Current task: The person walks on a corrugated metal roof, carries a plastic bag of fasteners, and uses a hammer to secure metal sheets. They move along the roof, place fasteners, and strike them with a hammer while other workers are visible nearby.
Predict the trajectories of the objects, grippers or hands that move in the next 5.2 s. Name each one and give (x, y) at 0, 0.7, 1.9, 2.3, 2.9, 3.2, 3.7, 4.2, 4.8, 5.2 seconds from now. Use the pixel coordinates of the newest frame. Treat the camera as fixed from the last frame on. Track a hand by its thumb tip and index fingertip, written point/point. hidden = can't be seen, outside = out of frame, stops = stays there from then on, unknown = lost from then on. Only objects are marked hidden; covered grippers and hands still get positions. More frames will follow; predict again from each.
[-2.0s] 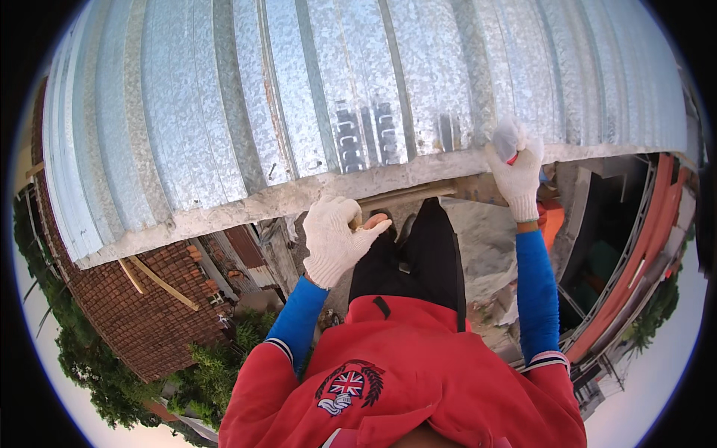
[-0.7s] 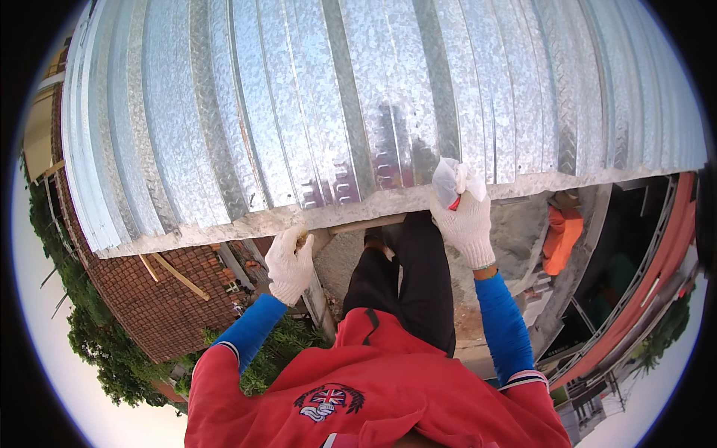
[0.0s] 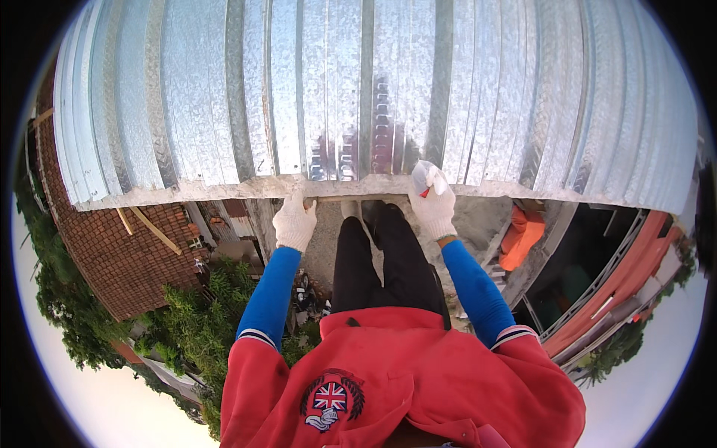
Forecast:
small white plastic bag of fasteners: (426, 178) (422, 173) (330, 49) (328, 48) (335, 59) (444, 12) (651, 42) hidden hidden hidden
left hand: (313, 205)/(303, 203) (312, 202)/(302, 199) (331, 213)/(319, 211) (327, 217)/(318, 216) (321, 234)/(302, 201) (321, 307)/(299, 293) (275, 293)/(289, 282) unknown
right hand: (413, 181)/(425, 165) (410, 180)/(425, 174) (317, 53)/(319, 51) (313, 52)/(315, 53) (316, 66)/(331, 75) (437, 20)/(459, 38) (649, 39)/(646, 52) unknown

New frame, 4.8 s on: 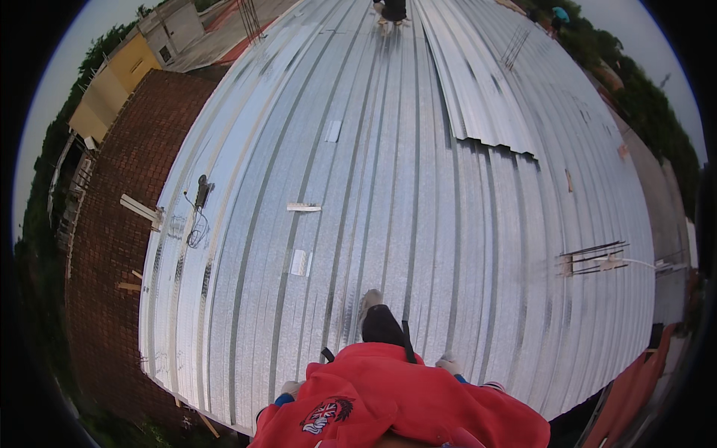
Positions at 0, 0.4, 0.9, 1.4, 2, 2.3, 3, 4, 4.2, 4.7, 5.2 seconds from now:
small white plastic bag of fasteners: (446, 360) (429, 233) (429, 252) (431, 230) (450, 87) (422, 83) (418, 55) (381, 12) (388, 13) (377, 2) outside
left hand: (306, 382)/(302, 388) (301, 293)/(299, 301) (288, 237)/(281, 246) (329, 124)/(324, 130) (331, 137)/(327, 147) (336, 127)/(332, 138) (329, 26)/(325, 32) (327, 10)/(325, 14) (319, 1)/(317, 5) (330, 7)/(328, 11) outside/(330, 4)
right hand: (435, 363)/(437, 362) (420, 233)/(422, 235) (422, 251)/(423, 251) (417, 231)/(418, 234) (445, 88)/(447, 90) (417, 82)/(418, 85) (413, 56)/(415, 58) (379, 11)/(381, 14) (385, 13)/(386, 15) (374, 1)/(376, 4) outside

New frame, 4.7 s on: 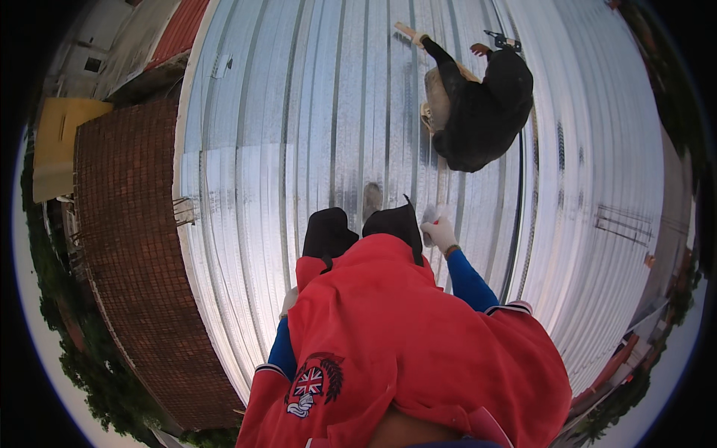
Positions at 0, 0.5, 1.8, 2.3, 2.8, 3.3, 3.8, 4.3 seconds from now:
small white plastic bag of fasteners: (432, 223) (400, 119) outside outside outside outside outside outside
left hand: (304, 287)/(303, 288) (278, 192)/(281, 201) (272, 5)/(270, 13) outside outside outside outside outside
right hand: (424, 224)/(430, 224) (389, 122)/(398, 126) outside outside outside outside outside outside

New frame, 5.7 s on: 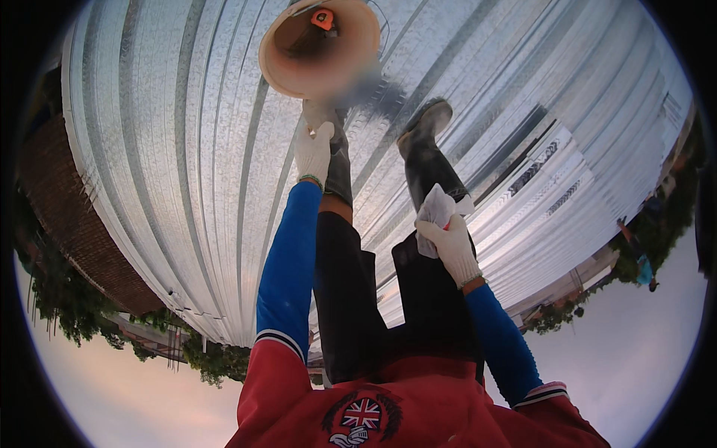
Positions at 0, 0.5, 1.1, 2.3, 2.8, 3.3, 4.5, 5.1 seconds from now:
small white plastic bag of fasteners: (438, 214) (432, 206) (508, 208) (601, 194) (648, 126) hidden hidden hidden
light orange plastic bucket with tape measure inside: (319, 48) (320, 44) (357, 48) hidden hidden hidden hidden hidden
left hand: (326, 126)/(315, 131) (297, 75)/(294, 73) (418, 174)/(414, 175) unknown
right hand: (421, 223)/(426, 222) (417, 214)/(419, 213) (500, 215)/(498, 207) (606, 186)/(601, 184) (650, 114)/(645, 114) unknown

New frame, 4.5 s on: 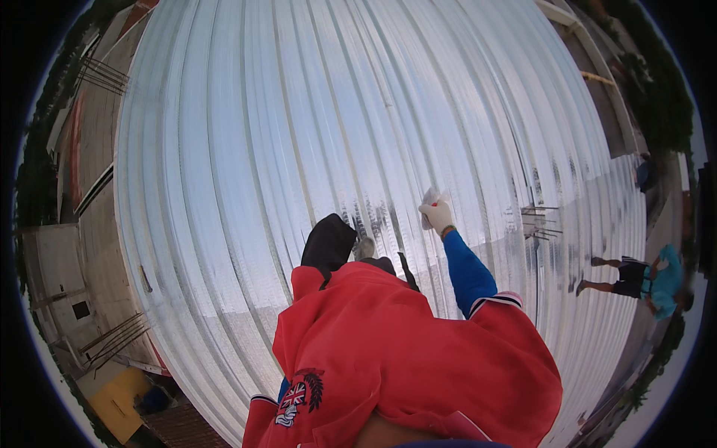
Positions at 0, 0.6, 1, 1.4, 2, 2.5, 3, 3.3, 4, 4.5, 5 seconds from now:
small white plastic bag of fasteners: (429, 205) (429, 149) (431, 114) outside outside outside outside outside outside outside outside
left hand: (294, 311)/(296, 316) (268, 138)/(270, 149) (272, 54)/(272, 62) (300, 44)/(300, 54) outside outside outside outside outside outside outside
right hand: (421, 209)/(427, 208) (418, 148)/(423, 150) (417, 112)/(419, 116) outside/(407, 2) outside outside outside outside outside outside outside

